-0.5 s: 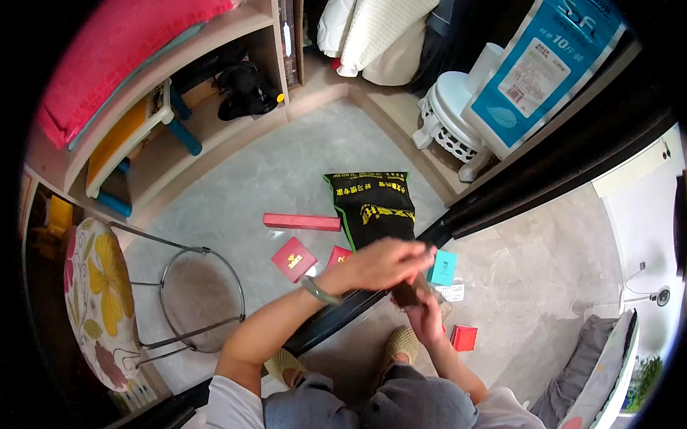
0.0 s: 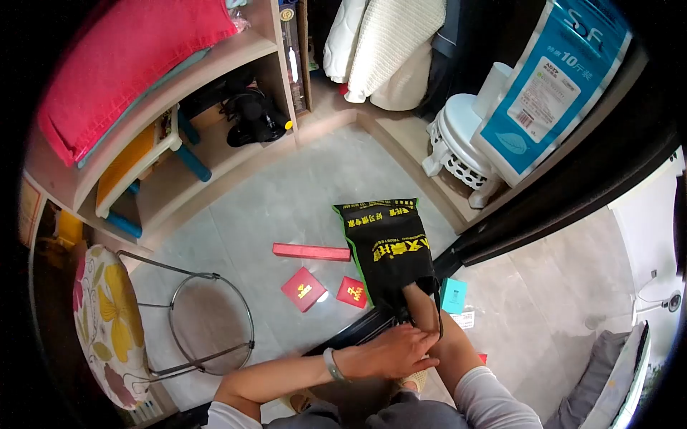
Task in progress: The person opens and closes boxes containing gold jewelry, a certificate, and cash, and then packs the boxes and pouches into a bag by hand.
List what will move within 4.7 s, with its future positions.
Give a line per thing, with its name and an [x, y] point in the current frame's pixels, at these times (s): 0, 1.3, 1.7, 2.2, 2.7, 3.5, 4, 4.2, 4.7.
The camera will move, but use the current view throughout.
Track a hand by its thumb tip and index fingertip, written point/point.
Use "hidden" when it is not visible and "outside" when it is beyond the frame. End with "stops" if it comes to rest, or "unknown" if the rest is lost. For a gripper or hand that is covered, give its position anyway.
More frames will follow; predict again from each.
black tote bag with yellow lettering: [389, 252] [389, 247] [391, 255] [394, 257] [394, 257] [404, 241] [398, 256] stops
long narrow red jewelry box: [311, 252] [311, 252] [311, 252] [315, 250] [451, 343] [427, 283] hidden hidden hidden
left hand: [436, 364]/[434, 339] [387, 303]/[396, 285] [360, 307]/[365, 280] [307, 255]/[315, 246] [422, 329]/[415, 305] [446, 352]/[445, 333] [447, 371]/[446, 356] [449, 369]/[450, 349] [446, 365]/[447, 347]
right hand: [394, 245]/[394, 240] [401, 259]/[400, 255] [410, 272]/[408, 268] [433, 339]/[430, 333] [454, 372]/[464, 361] [435, 277]/[426, 275] [397, 290]/[401, 280] [384, 299]/[391, 288] [395, 309]/[399, 305]

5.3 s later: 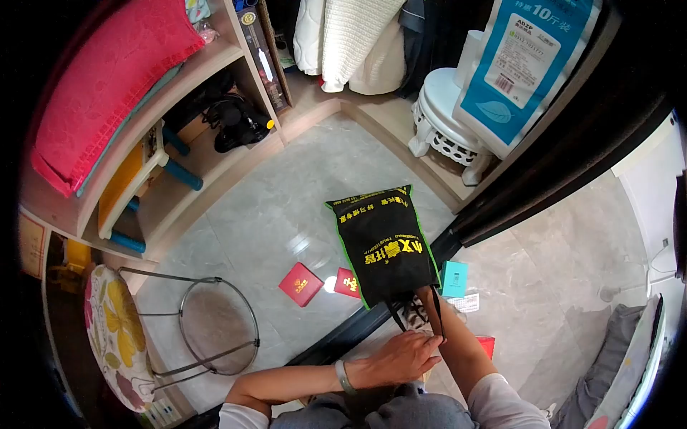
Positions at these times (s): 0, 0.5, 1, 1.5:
left hand: [439, 360]/[441, 340] [432, 371]/[437, 349] [338, 288]/[322, 267] [312, 302]/[286, 275]
right hand: [399, 260]/[399, 249] [398, 257]/[398, 248] [426, 317]/[427, 307] [431, 295]/[431, 288]

